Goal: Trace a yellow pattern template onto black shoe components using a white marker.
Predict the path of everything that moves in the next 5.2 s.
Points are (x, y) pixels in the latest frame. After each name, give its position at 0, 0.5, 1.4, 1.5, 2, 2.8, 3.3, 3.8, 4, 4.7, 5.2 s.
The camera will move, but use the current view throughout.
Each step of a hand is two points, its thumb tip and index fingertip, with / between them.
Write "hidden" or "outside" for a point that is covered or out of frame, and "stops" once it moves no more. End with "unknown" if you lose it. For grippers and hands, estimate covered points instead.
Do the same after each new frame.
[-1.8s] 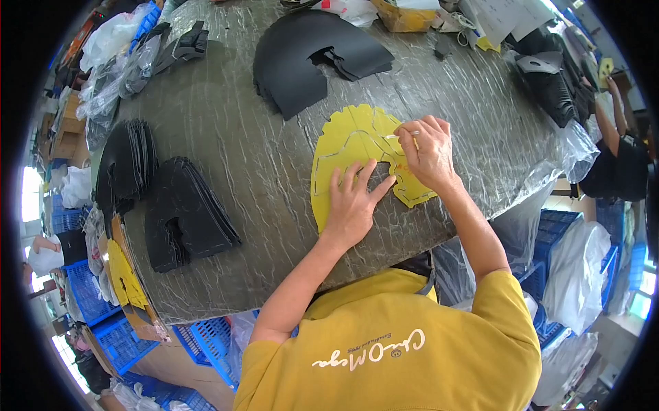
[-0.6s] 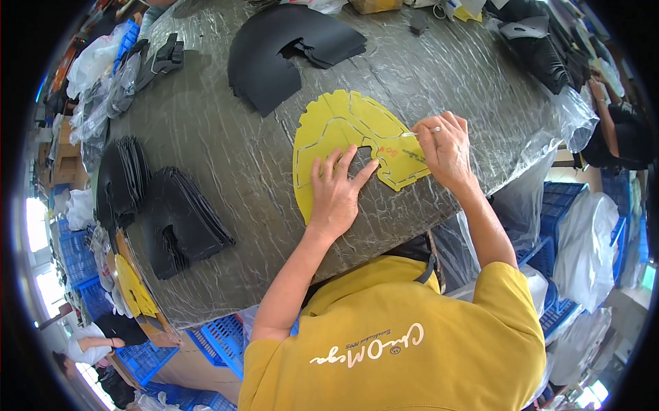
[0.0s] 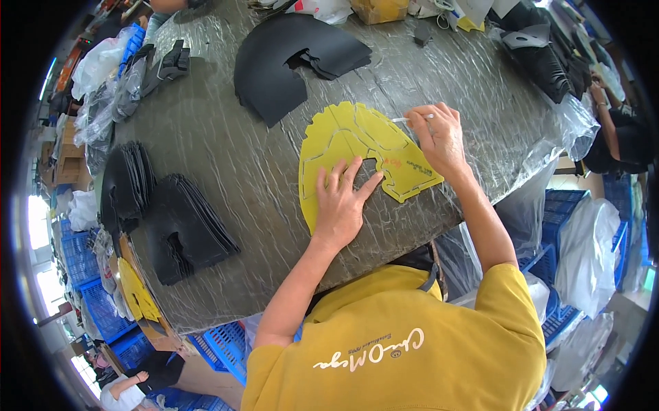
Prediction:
yellow pattern template: (351, 142) (351, 142) (361, 139) (356, 142) (431, 29) (400, 70) (377, 111) (398, 79) (409, 74) (360, 140) (361, 158)
white marker pen: (410, 119) (400, 115) (462, 102) (469, 101) (497, 97) (474, 95) (449, 96) (469, 101) (475, 101) (441, 118) (413, 132)
black shoe upper piece: hidden hidden hidden hidden (351, 138) (170, 203) (175, 210) (172, 218) stops
black shoe upper piece: (287, 41) (287, 41) (287, 41) (287, 41) (287, 41) (287, 41) (287, 41) (278, 45) (295, 61) (301, 125) (299, 162)
left hand: (354, 195)/(378, 175) (356, 195)/(379, 174) (367, 194)/(388, 172) (366, 195)/(387, 172) (303, 173)/(290, 154) (157, 264)/(138, 245) (154, 240)/(147, 226) (268, 80)/(245, 62) (284, 107)/(269, 80) (293, 191)/(299, 167) (293, 125)/(292, 129)
right hand: (411, 115)/(408, 115) (397, 112)/(395, 112) (415, 126)/(418, 127) (408, 126)/(409, 127) (477, 81)/(469, 75) (451, 87)/(438, 79) (425, 103)/(418, 97) (449, 93)/(439, 85) (456, 94)/(446, 84) (400, 125)/(401, 111) (401, 148)/(400, 127)

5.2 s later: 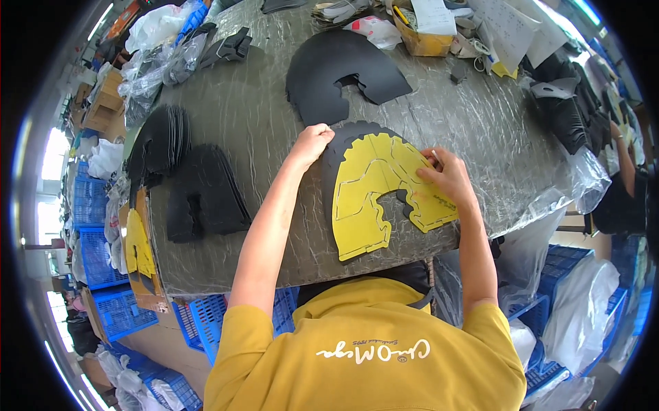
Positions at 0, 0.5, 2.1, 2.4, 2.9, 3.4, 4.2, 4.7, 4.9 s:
yellow pattern template: (383, 175) (381, 177) (366, 177) (364, 178) (360, 175) (363, 172) stops
black shoe upper piece: (345, 127) (327, 81) stops
left hand: (330, 131)/(327, 134) (291, 55)/(281, 42) (341, 259)/(350, 238) (342, 259)/(350, 236) (336, 259)/(349, 240) (334, 251)/(348, 236) (334, 246)/(350, 231) stops
right hand: (420, 171)/(423, 153) (414, 175)/(420, 157) (385, 186)/(382, 153) (391, 189)/(388, 154) (382, 185)/(377, 151) (390, 186)/(385, 150) (392, 178)/(387, 146) (391, 181)/(386, 150) (389, 178)/(388, 134)

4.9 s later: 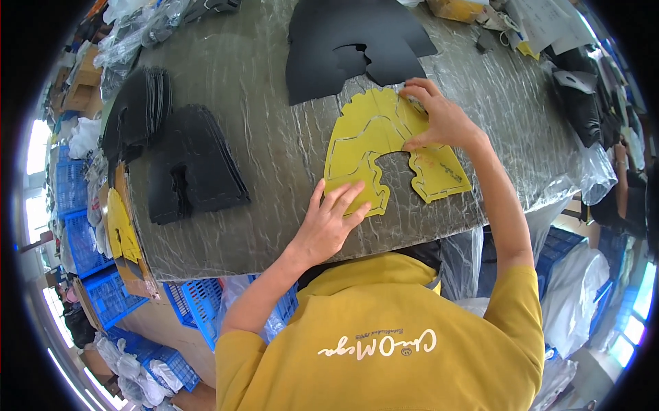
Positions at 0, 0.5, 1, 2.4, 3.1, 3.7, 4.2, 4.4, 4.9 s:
white marker pen: hidden hidden hidden (385, 156) (391, 151) (390, 164) (396, 170) (397, 174) (397, 189)
right hand: (406, 144)/(405, 95) (408, 152)/(409, 107) (412, 147)/(403, 105) (380, 153)/(379, 155) (386, 147)/(388, 148) (385, 160)/(385, 161) (389, 168)/(391, 168) (392, 171)/(394, 172) (391, 187)/(395, 188)

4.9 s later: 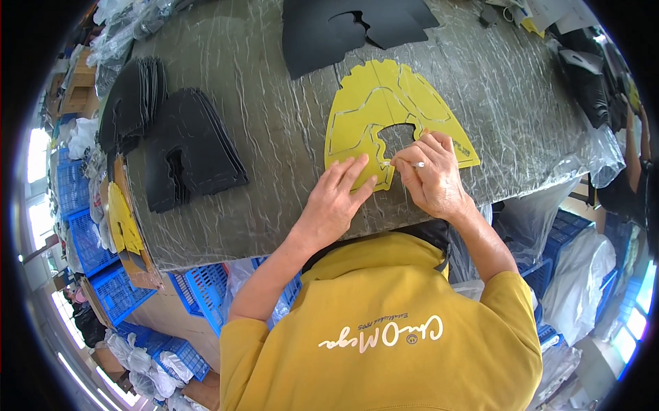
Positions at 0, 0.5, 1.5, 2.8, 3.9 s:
white marker pen: (403, 163) (404, 170) (407, 178) (412, 177) (373, 188)
left hand: (349, 196)/(370, 179) (347, 196)/(370, 177) (345, 197)/(370, 176) (343, 187)/(367, 172) (345, 176)/(369, 167)
right hand: (396, 162)/(401, 162) (398, 167)/(400, 167) (402, 177)/(406, 175) (423, 168)/(411, 171) (370, 186)/(372, 184)

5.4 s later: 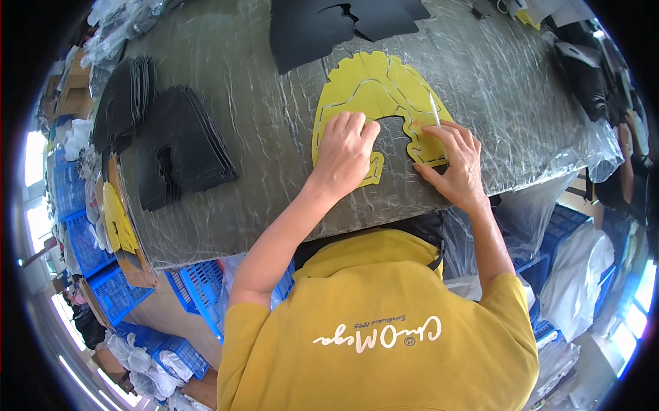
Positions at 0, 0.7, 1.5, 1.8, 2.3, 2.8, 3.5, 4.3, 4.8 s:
white marker pen: (435, 110) (439, 100) (334, 119) (339, 106) (351, 94) (378, 87) (382, 76) (408, 88) (417, 100)
left hand: (361, 138)/(373, 127) (377, 141)/(404, 130) (395, 145)/(402, 121) (397, 143)/(410, 128) (396, 146)/(407, 134) (391, 147)/(406, 134) (383, 147)/(405, 131) (382, 148)/(400, 132) (384, 146)/(399, 130)
right hand: (419, 165)/(426, 126) (427, 152)/(432, 112) (332, 116)/(333, 119) (335, 101)/(339, 106) (348, 90)/(351, 94) (374, 81)/(377, 87) (381, 70)/(382, 75) (407, 83)/(408, 86) (414, 94)/(415, 99)

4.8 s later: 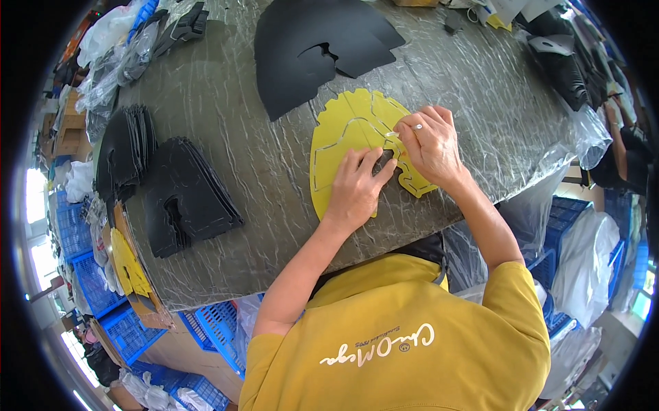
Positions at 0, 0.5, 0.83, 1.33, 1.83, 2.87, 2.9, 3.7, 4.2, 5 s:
white marker pen: (402, 132) (412, 139) (401, 145) (420, 149) (417, 161) (429, 178) (429, 178) (432, 185) (445, 188) (466, 178)
left hand: (377, 178)/(389, 161) (374, 177)/(390, 162) (373, 178)/(391, 162) (374, 175)/(390, 161) (374, 174)/(389, 161) (372, 175)/(393, 164) (372, 175)/(392, 163) (374, 174)/(394, 163) (372, 175)/(392, 163) (362, 174)/(394, 162)
right hand: (399, 126)/(400, 130) (411, 132)/(411, 135) (402, 137)/(403, 140) (419, 143)/(419, 146) (415, 157)/(417, 159) (429, 172)/(430, 174) (429, 172)/(430, 174) (430, 179)/(430, 182) (443, 183)/(443, 186) (466, 170)/(462, 175)

